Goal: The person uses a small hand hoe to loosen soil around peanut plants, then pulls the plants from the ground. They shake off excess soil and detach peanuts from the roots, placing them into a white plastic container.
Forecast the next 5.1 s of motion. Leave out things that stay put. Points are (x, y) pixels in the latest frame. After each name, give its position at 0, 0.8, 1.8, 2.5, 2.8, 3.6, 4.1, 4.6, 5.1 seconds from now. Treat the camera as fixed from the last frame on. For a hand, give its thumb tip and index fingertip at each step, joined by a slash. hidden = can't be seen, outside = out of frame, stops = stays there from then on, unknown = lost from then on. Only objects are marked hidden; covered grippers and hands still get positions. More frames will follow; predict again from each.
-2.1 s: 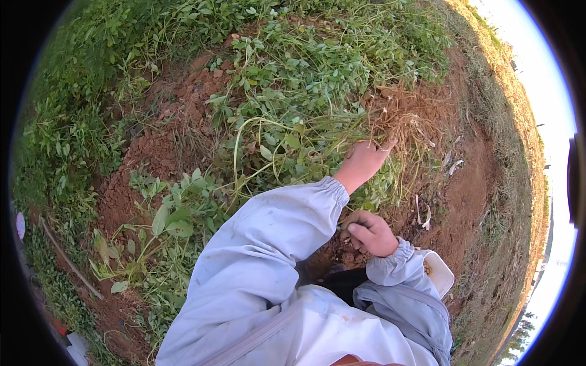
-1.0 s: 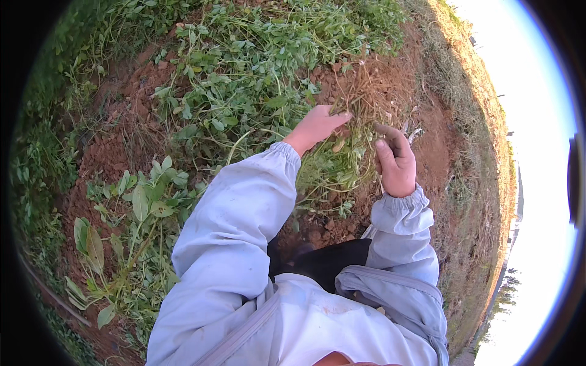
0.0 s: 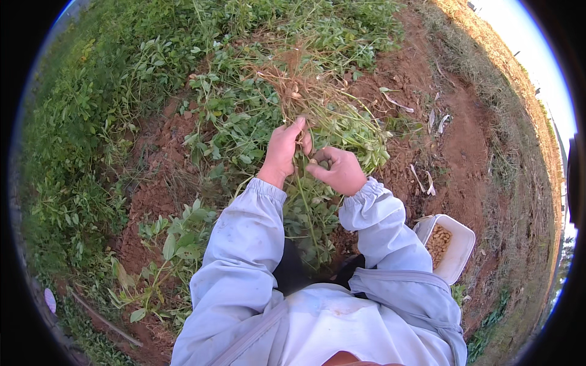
peanut plant with nearly bare roots: (313, 124) (289, 131) (329, 143) (384, 174) (294, 135) outside outside (156, 338) (156, 338)
left hand: (301, 117)/(308, 130) (248, 148)/(251, 149) (316, 155)/(309, 137) (363, 192)/(387, 166) (272, 122)/(259, 108) unknown
right hand: (309, 169)/(318, 163) (333, 173)/(331, 162) (333, 158)/(341, 141) (399, 181)/(398, 167) (401, 181)/(398, 176) (327, 167)/(327, 167) (329, 171)/(330, 171) (396, 168)/(393, 170) (460, 218)/(454, 219)

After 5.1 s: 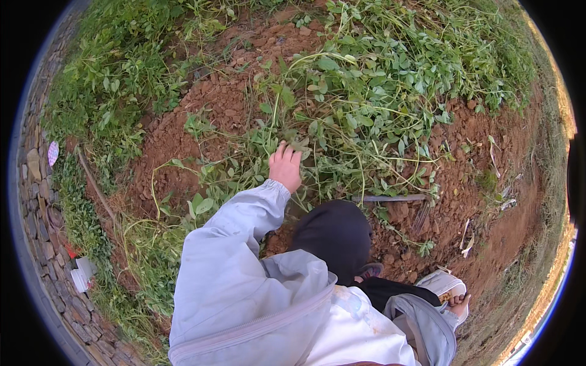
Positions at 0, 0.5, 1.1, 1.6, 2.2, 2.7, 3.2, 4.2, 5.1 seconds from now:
peanut plant with many pods: (325, 151) (325, 151) (325, 151) (342, 156) (327, 160) (339, 157) (382, 181) (525, 332) (503, 295)
left hand: (294, 170)/(297, 149) (335, 199)/(339, 202) (322, 100)/(324, 99) (310, 131)/(303, 129) (298, 165)/(294, 163) (273, 133)/(265, 114) (279, 145)/(278, 117) (426, 129)/(460, 98) (465, 190)/(454, 149)
right hand: (472, 295)/(468, 291) (460, 323)/(459, 319) (473, 305)/(468, 307) (470, 302)/(468, 299) (468, 308)/(467, 303) (457, 326)/(455, 324) (447, 308)/(447, 307) (456, 237)/(481, 211) (376, 227)/(380, 221)

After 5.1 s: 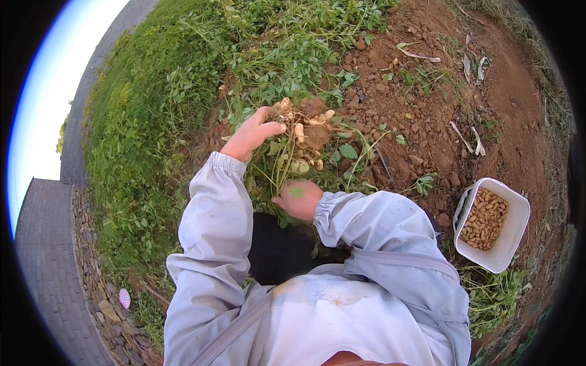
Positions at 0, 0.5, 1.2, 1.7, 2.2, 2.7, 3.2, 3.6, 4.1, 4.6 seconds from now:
peanut plant with many pods: (295, 151) (301, 156) (291, 158) (315, 155) (316, 159) (310, 152) (297, 131) (291, 139) (279, 142) (280, 142)
left hand: (285, 126)/(278, 112) (286, 151)/(275, 122) (278, 146)/(268, 124) (300, 157)/(298, 130) (323, 165)/(323, 137) (346, 171)/(352, 171) (316, 141)/(329, 136) (271, 137)/(289, 131) (255, 136)/(274, 131) (249, 142)/(274, 130)
right hand: (275, 202)/(288, 197) (315, 158)/(327, 144) (376, 143)/(376, 129) (353, 139)/(351, 128) (334, 163)/(325, 122) (349, 148)/(344, 120) (320, 161)/(319, 130) (322, 153)/(321, 138) (322, 141)/(323, 136) (304, 149)/(307, 136)

